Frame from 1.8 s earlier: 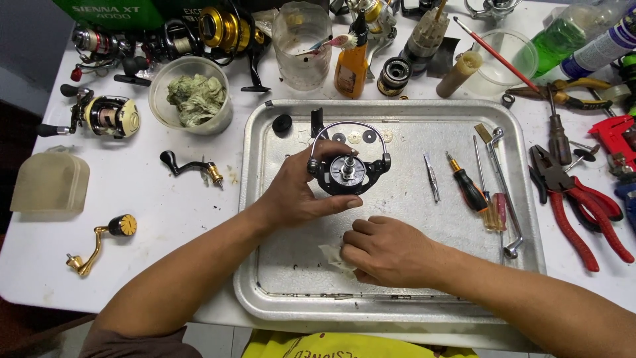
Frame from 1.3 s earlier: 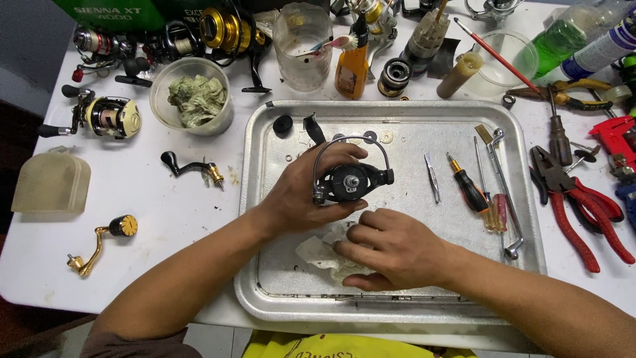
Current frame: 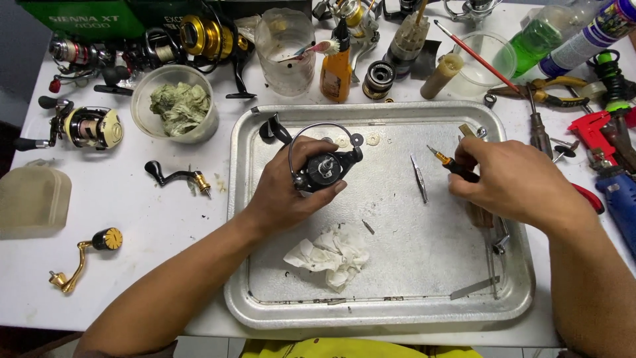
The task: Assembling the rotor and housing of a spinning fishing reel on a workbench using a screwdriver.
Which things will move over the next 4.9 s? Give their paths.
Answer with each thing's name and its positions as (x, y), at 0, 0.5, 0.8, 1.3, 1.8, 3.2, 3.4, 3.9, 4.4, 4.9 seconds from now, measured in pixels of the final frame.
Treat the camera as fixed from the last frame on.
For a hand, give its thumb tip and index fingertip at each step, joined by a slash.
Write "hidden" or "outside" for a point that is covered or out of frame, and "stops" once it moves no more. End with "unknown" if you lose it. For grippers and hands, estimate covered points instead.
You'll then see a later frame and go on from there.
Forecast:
black spinning reel body with rotor: (322, 169) (319, 169) (313, 161) (327, 178) (338, 187) (328, 182) (329, 182) (327, 189) stops
crumpled white tissue: (330, 255) (321, 258) (337, 209) (344, 211) stops
black and orange screwdriver: (457, 169) (358, 250) (370, 203) (378, 205) hidden (390, 184) (389, 180) (384, 191) stops
left hand: (342, 186)/(333, 146) (337, 182)/(330, 150) (332, 176)/(330, 147) (340, 193)/(343, 173) (351, 209)/(353, 185) (348, 190)/(334, 167) (349, 189)/(335, 167) (348, 194)/(331, 174) (343, 196)/(328, 174) (347, 201)/(328, 174)
right hand: (455, 183)/(466, 168) (361, 258)/(367, 253) (371, 212)/(376, 198) (382, 215)/(380, 197) (364, 220)/(368, 206) (378, 195)/(379, 180) (378, 192)/(381, 177) (378, 193)/(384, 184) (380, 202)/(374, 188) (382, 191)/(378, 165)

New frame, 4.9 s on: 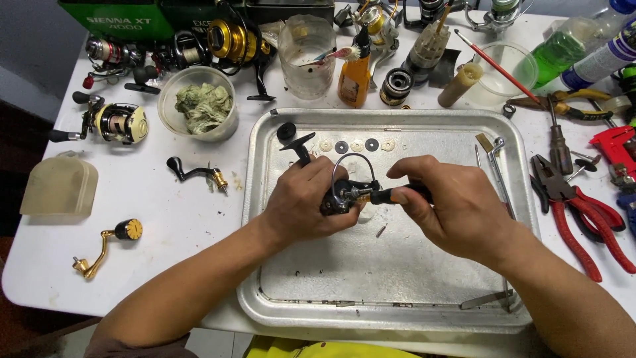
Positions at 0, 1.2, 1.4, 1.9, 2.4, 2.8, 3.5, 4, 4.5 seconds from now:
black spinning reel body with rotor: (341, 193) (340, 191) (340, 191) (340, 189) (334, 174) (313, 154) (314, 157) (324, 172) (325, 173)
black and orange screwdriver: (397, 196) (398, 193) (400, 191) (393, 207) (417, 207) (421, 211) (432, 220) stops
tiny metal pin: hidden hidden hidden hidden hidden hidden (373, 175) (386, 152) (387, 152)
left hand: (361, 205)/(344, 177) (359, 202)/(345, 178) (358, 202)/(343, 178) (359, 203)/(344, 174) (354, 187)/(338, 154) (337, 164)/(316, 138) (339, 167)/(319, 142) (348, 183)/(333, 154) (348, 182)/(336, 154)
right hand: (397, 196)/(395, 170) (394, 192)/(396, 171) (387, 206)/(392, 174) (394, 223)/(367, 201) (425, 222)/(424, 206) (357, 212)/(355, 203) (377, 176)/(379, 172) (398, 162)/(402, 154) (398, 167)/(398, 158)

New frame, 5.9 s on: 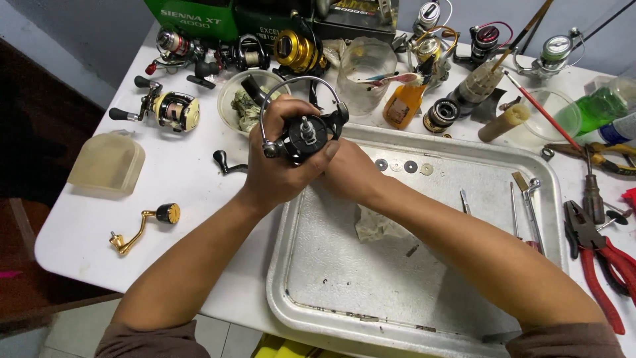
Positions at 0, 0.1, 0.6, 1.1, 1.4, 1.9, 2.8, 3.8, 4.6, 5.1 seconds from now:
black spinning reel body with rotor: (305, 134) (307, 135) (322, 146) (358, 176) (390, 193) (403, 215) (405, 228) (409, 232) (408, 236) (408, 240)
crumpled white tissue: (378, 225) (378, 225) (378, 215) (530, 176) (537, 204) (624, 223) stops
left hand: (336, 145)/(311, 114) (336, 145)/(313, 115) (350, 157)/(329, 128) (381, 191)/(368, 158) (408, 218)/(405, 176) (416, 243)/(421, 201) (411, 247)/(418, 202) (418, 267)/(426, 209) (418, 268)/(426, 209) (414, 274)/(425, 211)
right hand: (308, 158)/(310, 153) (312, 164)/(317, 169) (388, 231)/(392, 219) (537, 173)/(520, 161) (518, 205)/(528, 214) (464, 206)/(476, 200) (420, 239)/(431, 226) (426, 249)/(424, 242) (420, 251)/(424, 238) (428, 261)/(429, 244)

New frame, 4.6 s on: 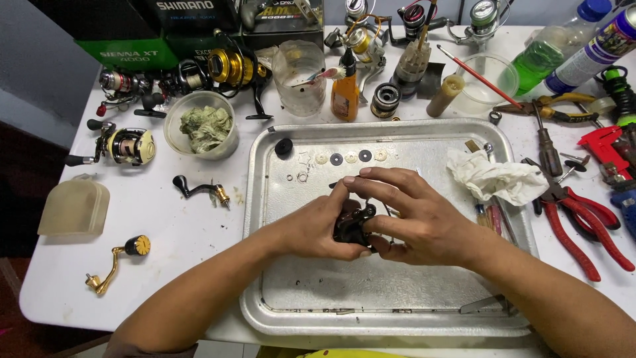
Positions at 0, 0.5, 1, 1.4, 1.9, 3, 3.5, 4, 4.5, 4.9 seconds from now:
black spinning reel body with rotor: (353, 225) (353, 229) (352, 229) (352, 228) (353, 224) (354, 218) (354, 220) (361, 217) (361, 217) (351, 195)
left hand: (368, 254)/(369, 195) (365, 260)/(372, 197) (366, 260)/(373, 203) (364, 259)/(372, 199) (366, 254)/(369, 198) (367, 238)/(366, 178) (368, 244)/(367, 176) (367, 250)/(373, 205) (366, 243)/(376, 203) (359, 226)/(361, 178)
right hand: (362, 238)/(365, 224) (367, 247)/(371, 229) (362, 248)/(366, 230) (363, 245)/(365, 230) (365, 238)/(365, 228) (371, 227)/(365, 203) (372, 224)/(370, 212) (376, 215)/(376, 199) (376, 215)/(372, 198) (376, 213)/(391, 160)

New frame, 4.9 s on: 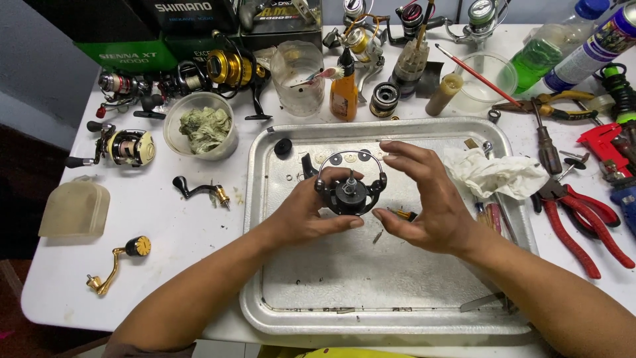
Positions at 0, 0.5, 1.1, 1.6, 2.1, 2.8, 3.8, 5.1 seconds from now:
black spinning reel body with rotor: (349, 194) (348, 191) (354, 192) (358, 194) (355, 195) (342, 194) (347, 223) (354, 223)
left hand: (358, 225)/(359, 177) (354, 219)/(358, 171) (357, 223)/(359, 173) (352, 226)/(363, 170) (345, 225)/(362, 171) (350, 225)/(350, 174) (360, 256)/(373, 201) (359, 250)/(374, 201)
right hand: (374, 212)/(389, 159) (380, 199)/(388, 153) (371, 206)/(376, 178) (380, 195)/(378, 162) (380, 202)/(384, 157) (368, 212)/(373, 161) (384, 212)/(359, 180) (362, 229)/(361, 216)

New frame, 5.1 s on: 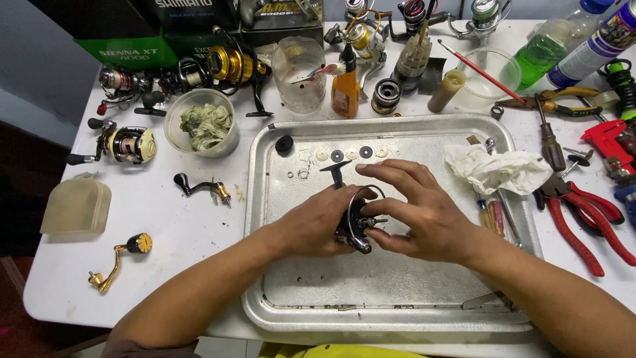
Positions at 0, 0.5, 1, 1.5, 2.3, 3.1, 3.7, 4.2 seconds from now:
left hand: (360, 246)/(375, 197) (358, 249)/(373, 198) (364, 252)/(378, 203) (356, 252)/(375, 203) (367, 258)/(376, 216) (361, 251)/(374, 212) (359, 258)/(375, 211) (361, 257)/(371, 209)
right hand: (363, 225)/(362, 212) (362, 226)/(365, 213) (363, 230)/(366, 220) (367, 230)/(372, 217) (378, 219)/(379, 206) (380, 213)/(381, 192) (381, 222)/(375, 209) (379, 218)/(376, 208)

